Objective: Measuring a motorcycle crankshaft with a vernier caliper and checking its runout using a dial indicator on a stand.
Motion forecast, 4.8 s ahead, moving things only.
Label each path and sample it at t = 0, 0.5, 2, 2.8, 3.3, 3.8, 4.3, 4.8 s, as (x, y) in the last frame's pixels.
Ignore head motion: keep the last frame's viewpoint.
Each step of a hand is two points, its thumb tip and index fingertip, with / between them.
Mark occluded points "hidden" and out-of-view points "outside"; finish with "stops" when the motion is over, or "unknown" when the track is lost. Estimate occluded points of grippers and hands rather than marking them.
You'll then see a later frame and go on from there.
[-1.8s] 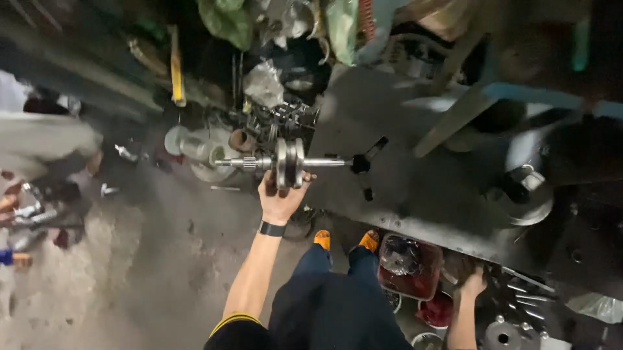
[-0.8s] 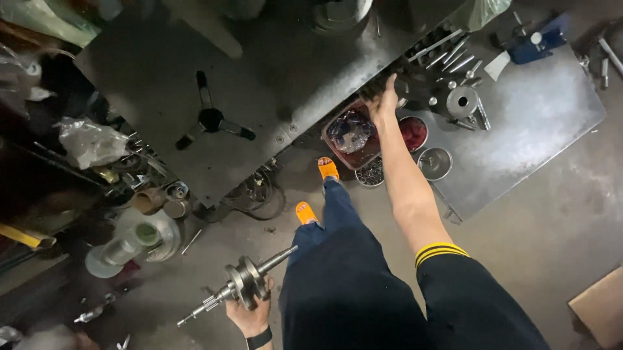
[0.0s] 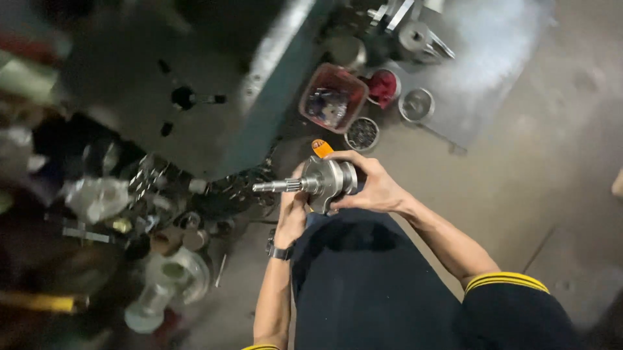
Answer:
steel motorcycle crankshaft: (326, 183) (428, 274) outside outside outside outside outside outside
left hand: (307, 190)/(308, 165) (405, 251)/(427, 255) outside outside outside outside outside outside
right hand: (330, 209)/(325, 156) (469, 271)/(463, 240) outside outside outside outside outside outside

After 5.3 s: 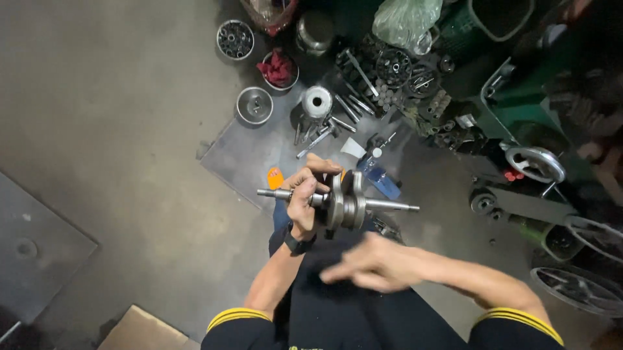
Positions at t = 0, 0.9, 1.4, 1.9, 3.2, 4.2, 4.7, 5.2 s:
steel motorcycle crankshaft: (346, 201) (264, 228) (259, 210) (292, 187) (265, 129) (264, 144) stops
vernier caliper: (360, 73) (360, 73) (360, 73) (360, 73) (360, 73) (299, 112) (297, 119) (295, 121)
left hand: (315, 182)/(325, 197) (235, 201)/(251, 217) (233, 187)/(247, 201) (268, 163)/(279, 182) (255, 126)/(256, 125) (252, 143)/(257, 135) stops
right hand: (346, 247)/(331, 249) (303, 218)/(293, 212) (288, 269)/(274, 264) (304, 155)/(306, 141) (366, 84)/(374, 83) (296, 123)/(293, 112) (293, 127)/(292, 119) (292, 131)/(288, 120)

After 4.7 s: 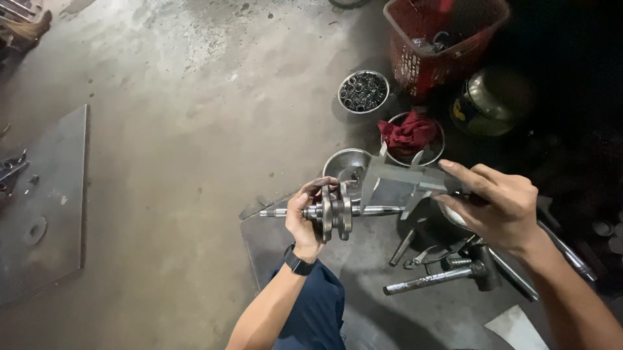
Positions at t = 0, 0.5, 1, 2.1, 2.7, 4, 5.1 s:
steel motorcycle crankshaft: (334, 211) (335, 213) (337, 222) (340, 225) (344, 224) (342, 207) (387, 207)
vernier caliper: (448, 185) (441, 189) (425, 201) (430, 198) (431, 197) outside (607, 188)
left hand: (305, 196)/(328, 183) (306, 198)/(328, 185) (316, 202)/(341, 188) (318, 205)/(341, 190) (322, 204)/(346, 189) (356, 178)/(365, 181) (403, 164)/(422, 175)
right hand: (434, 196)/(446, 165) (425, 206)/(430, 167) (412, 210)/(400, 189) (407, 210)/(399, 188) (406, 210)/(400, 187) (604, 187)/(619, 186) unknown

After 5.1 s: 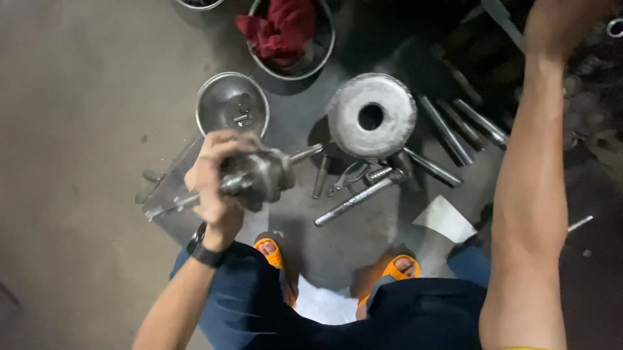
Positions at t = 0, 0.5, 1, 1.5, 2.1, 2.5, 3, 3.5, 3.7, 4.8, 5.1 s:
steel motorcycle crankshaft: (255, 178) (364, 108) (378, 107) (376, 114) (381, 111) stops
steel hammer: (362, 196) (362, 196) (362, 196) (362, 196) (362, 196) (364, 193) (393, 216) (543, 249) (533, 254) (513, 187) (507, 165)
short steel punch rod: (320, 178) (320, 178) (320, 178) (320, 178) (320, 178) (323, 172) (310, 138) (421, 87) (415, 90) (414, 96) (418, 93)
left hand: (199, 165)/(258, 146) (382, 83)/(380, 101) (395, 94)/(388, 88) (377, 146)/(363, 91) (317, 171)/(303, 168) (325, 181)/(317, 180) (346, 153)/(333, 142) (423, 114)/(425, 100) (419, 117)/(417, 108) (407, 118)/(410, 100) (400, 118)/(408, 101)

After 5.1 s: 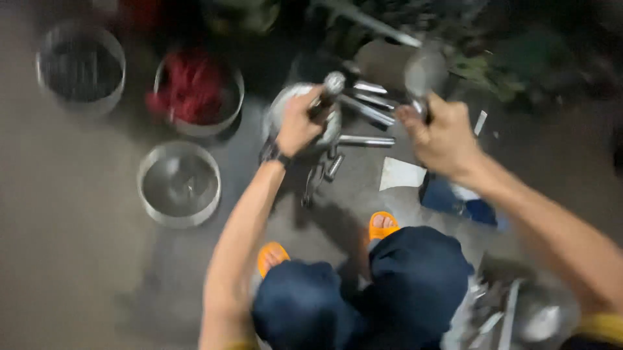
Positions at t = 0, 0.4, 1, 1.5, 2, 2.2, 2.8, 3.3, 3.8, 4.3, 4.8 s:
steel motorcycle crankshaft: (313, 112) (313, 112) (313, 112) (313, 112) (307, 126) (257, 181) (278, 228) (288, 229) stops
vernier caliper: (368, 21) (368, 21) (370, 21) (372, 21) (415, 41) (427, 81) (373, 190) (361, 191) (361, 188) stops
steel hammer: (419, 97) (404, 168) (355, 192) (350, 207) stops
short steel punch rod: (331, 87) (322, 81) (289, 202) (302, 188) stops
left hand: (330, 111)/(329, 95) (350, 102)/(340, 99) (289, 201)/(282, 200) (311, 131)/(292, 106) (309, 113)/(301, 100) (234, 189)/(242, 156) (252, 236)/(266, 202) (262, 237)/(277, 206) (261, 234)/(277, 205) stops
right hand: (401, 106)/(422, 121) (398, 172)/(397, 163) (360, 177)/(366, 171) (396, 36)/(396, 21) (409, 71)/(421, 66) (421, 98)/(427, 77) (367, 202)/(360, 173) (344, 207)/(330, 187) (342, 201)/(327, 186) (339, 204)/(324, 184) (343, 198)/(326, 183)

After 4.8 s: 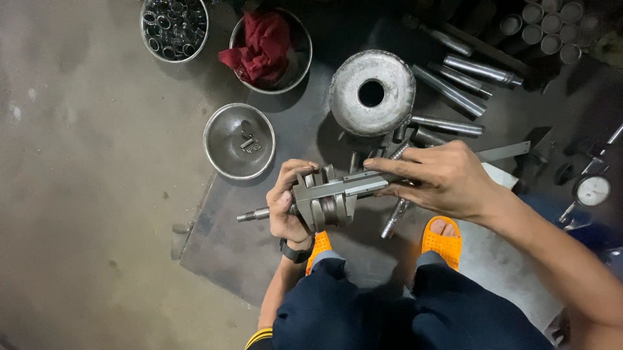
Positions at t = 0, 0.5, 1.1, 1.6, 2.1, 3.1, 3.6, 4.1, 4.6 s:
steel motorcycle crankshaft: (321, 200) (320, 198) (322, 199) (323, 197) (316, 189) (276, 174) (293, 168) (292, 176) (323, 179)
vernier caliper: (409, 172) (409, 170) (409, 172) (409, 170) (476, 50) outside stops
left hand: (289, 200)/(312, 171) (290, 198)/(313, 169) (291, 198)/(315, 170) (292, 194)/(316, 168) (296, 182)/(315, 158) (238, 173)/(252, 145) (249, 172)/(263, 143) (245, 181)/(266, 156) (309, 143)/(335, 137)
right hand: (387, 185)/(370, 163) (386, 180)/(370, 159) (386, 183)/(370, 160) (385, 178)/(369, 157) (449, 53)/(471, 17) (398, 93)/(404, 78) (338, 220)/(332, 206) (290, 280)/(287, 222) (319, 191)/(325, 180)

